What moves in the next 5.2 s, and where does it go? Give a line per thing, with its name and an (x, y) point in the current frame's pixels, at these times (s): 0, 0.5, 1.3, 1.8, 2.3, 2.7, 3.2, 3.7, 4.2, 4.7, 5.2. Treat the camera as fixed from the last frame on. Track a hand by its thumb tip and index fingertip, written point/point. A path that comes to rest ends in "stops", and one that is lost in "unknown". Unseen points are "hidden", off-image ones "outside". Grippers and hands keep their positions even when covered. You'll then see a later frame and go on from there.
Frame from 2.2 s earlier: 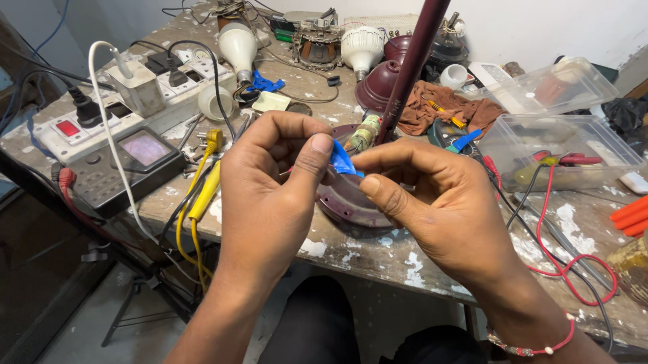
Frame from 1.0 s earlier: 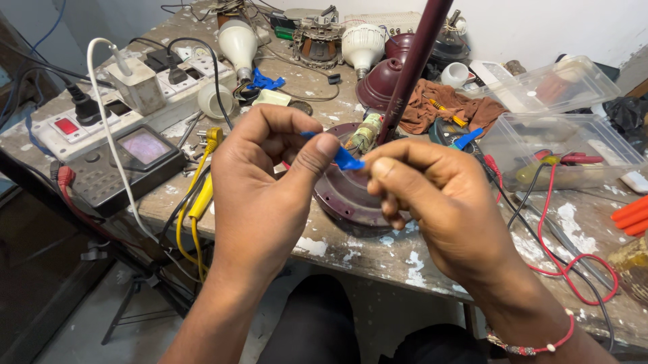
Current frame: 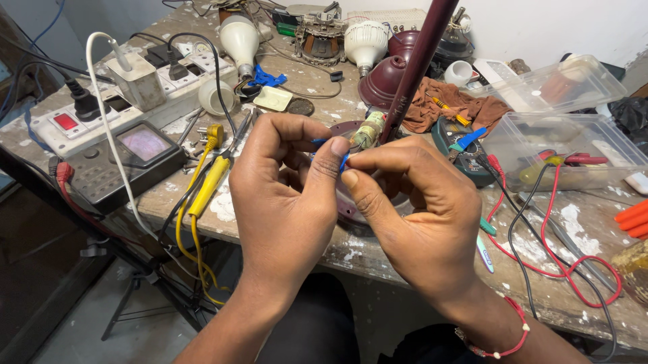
left hand: (343, 140)/(324, 139) (341, 143)/(323, 143) (343, 145)/(324, 144) (342, 144)/(322, 145) (334, 144)/(317, 147) (325, 131)/(308, 133) (331, 137)/(315, 139) (320, 134)/(304, 134) (327, 136)/(311, 135) (323, 131)/(308, 130) (335, 138)/(319, 137)
right hand: (350, 177)/(358, 160) (357, 174)/(355, 149) (353, 182)/(356, 165) (363, 175)/(371, 166) (373, 189)/(360, 192) (370, 176)/(363, 143) (358, 174)/(349, 168) (348, 187)/(349, 186) (346, 196)/(362, 180) (373, 174)/(365, 155) (374, 186)/(363, 181)

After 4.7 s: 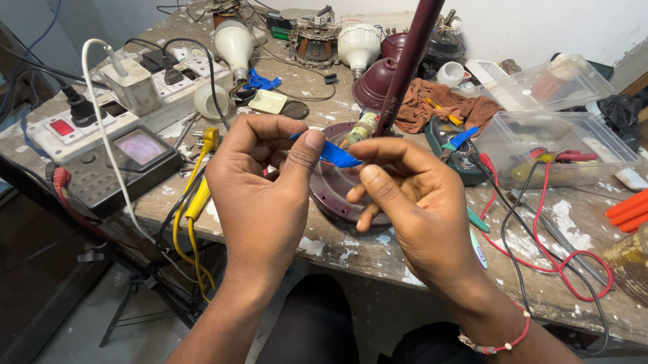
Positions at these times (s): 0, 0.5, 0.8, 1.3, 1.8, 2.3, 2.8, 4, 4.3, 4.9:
strip of blue electrical tape: (334, 154) (345, 165) (337, 165) (327, 159) (325, 144) (329, 140) (329, 154) (392, 117) (402, 131) (403, 138)
thin red motor wire: (347, 161) (347, 161) (347, 161) (347, 161) (347, 161) (347, 161) (347, 161) (371, 151) (375, 147) (388, 158)
left hand: (316, 132)/(301, 132) (328, 139)/(312, 138) (319, 138)/(305, 135) (302, 132)/(292, 131) (299, 127)/(290, 121) (292, 127)/(305, 130) (295, 130)/(303, 133) (342, 139)/(340, 132) (345, 133)/(337, 130) (364, 148)/(354, 134)
right hand: (366, 174)/(358, 155) (367, 185)/(357, 181) (360, 187)/(348, 187) (346, 186)/(348, 183) (367, 172)/(375, 146) (365, 149)/(362, 141) (362, 169)/(364, 140) (400, 119)/(410, 65) (399, 131)/(412, 74) (403, 143)/(421, 82)

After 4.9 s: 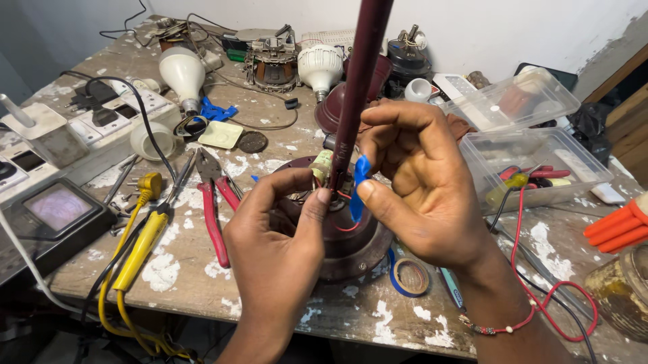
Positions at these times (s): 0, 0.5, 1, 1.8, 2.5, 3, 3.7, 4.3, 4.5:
strip of blue electrical tape: (358, 186) (352, 191) (341, 208) (331, 200) (347, 206) (328, 191) (325, 199) (320, 193) (313, 197)
thin red motor wire: (342, 210) (322, 196) (321, 195) (326, 225) (328, 224) (333, 228) (332, 232) hidden hidden
left hand: (321, 191)/(310, 175) (314, 191)/(307, 183) (314, 190)/(302, 178) (308, 186)/(293, 174) (317, 190)/(311, 165) (321, 200)/(322, 175) (313, 196)/(302, 170) (311, 198)/(311, 183) (308, 203)/(308, 189)
right hand: (359, 190)/(373, 123) (362, 187)/(379, 130) (348, 208)/(370, 113) (346, 200)/(350, 149) (344, 192)/(366, 138) (337, 190)/(358, 147) (330, 200)/(329, 164) (336, 202)/(336, 191) (326, 208)/(327, 196)

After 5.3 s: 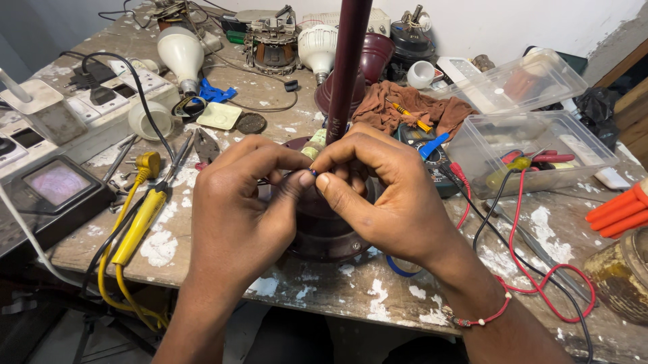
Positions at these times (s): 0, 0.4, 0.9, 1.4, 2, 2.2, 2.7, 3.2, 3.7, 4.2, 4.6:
strip of blue electrical tape: (313, 172) (307, 167) (301, 166) (304, 163) (315, 164) (308, 185) (317, 184) (334, 181) (345, 161) (327, 158) (332, 156)
thin red motor wire: hidden (311, 193) (311, 192) (311, 191) (320, 189) hidden hidden hidden hidden (328, 184) (339, 201)
left hand: (304, 178)/(303, 163) (299, 174)/(301, 157) (296, 171)/(291, 166) (301, 170)/(295, 156) (313, 175)/(310, 159) (304, 162)/(314, 164) (313, 170)/(314, 154) (314, 169)/(308, 154) (320, 169)/(313, 156) (320, 169)/(317, 157) (326, 174)/(320, 161)
right hand: (321, 182)/(320, 173) (316, 173)/(317, 162) (314, 172)/(312, 160) (315, 167)/(315, 157) (321, 170)/(325, 166) (322, 167)/(332, 162) (327, 166)/(330, 161) (333, 185)/(321, 163) (338, 169)/(335, 155) (335, 158)/(334, 147) (333, 161)/(333, 146)

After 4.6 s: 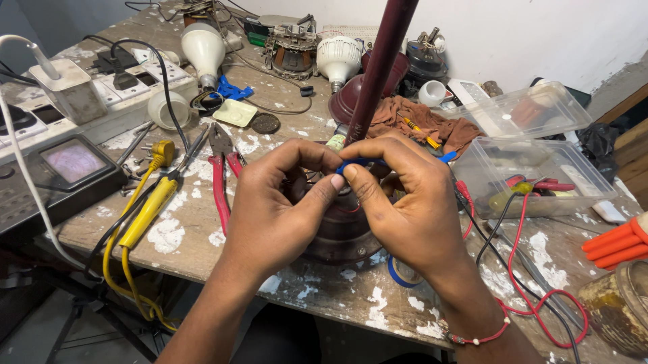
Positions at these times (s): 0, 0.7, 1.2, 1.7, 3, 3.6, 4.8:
strip of blue electrical tape: (346, 165) (358, 164) (354, 163) (340, 166) (359, 155) (343, 169) (324, 175)
thin red motor wire: (349, 209) (346, 190) (342, 196) (343, 196) hidden (337, 193) (335, 184)
left hand: (338, 182)/(334, 168) (334, 178)/(331, 161) (326, 180)/(326, 166) (324, 176)/(327, 163) (347, 197)/(361, 164) (331, 174)/(328, 148) (314, 170)/(316, 163)
right hand: (348, 170)/(349, 155) (352, 171)/(350, 158) (341, 168)/(370, 150) (346, 173)/(342, 155) (376, 162)/(359, 150) (349, 167)/(342, 141) (324, 185)/(334, 168)

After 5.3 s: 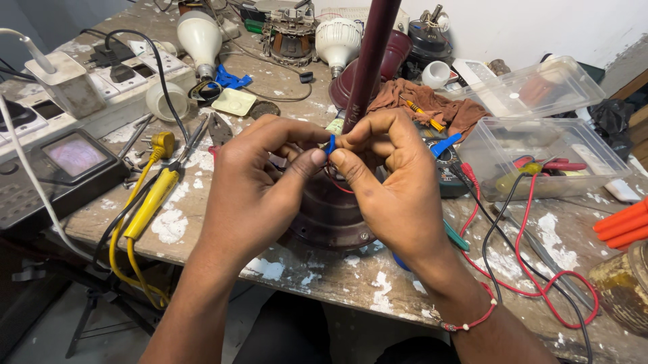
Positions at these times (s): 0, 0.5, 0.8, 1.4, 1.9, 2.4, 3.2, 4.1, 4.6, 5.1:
strip of blue electrical tape: (330, 145) (330, 144) (332, 148) (338, 158) (341, 151) (344, 144) hidden (340, 171) (345, 162) (349, 152)
thin red motor wire: (334, 179) (337, 181) (339, 183) (334, 185) (345, 186) (355, 187) (344, 189) (328, 186) (356, 182) (349, 180)
left hand: (318, 156)/(322, 133) (316, 163)/(309, 153) (321, 162)/(309, 154) (319, 164)/(321, 144) (347, 175)/(340, 169) (345, 169)/(341, 161) (330, 168)/(330, 153) (347, 179)/(335, 155) (345, 174)/(333, 159) (338, 169)/(330, 161)
right hand: (335, 154)/(353, 137) (326, 157)/(331, 143) (332, 156)/(332, 145) (348, 151)/(344, 145) (348, 149)/(346, 143) (352, 140)/(345, 134) (348, 148)/(346, 142) (347, 163)/(346, 159) (356, 154)/(355, 151) (360, 145)/(356, 146)

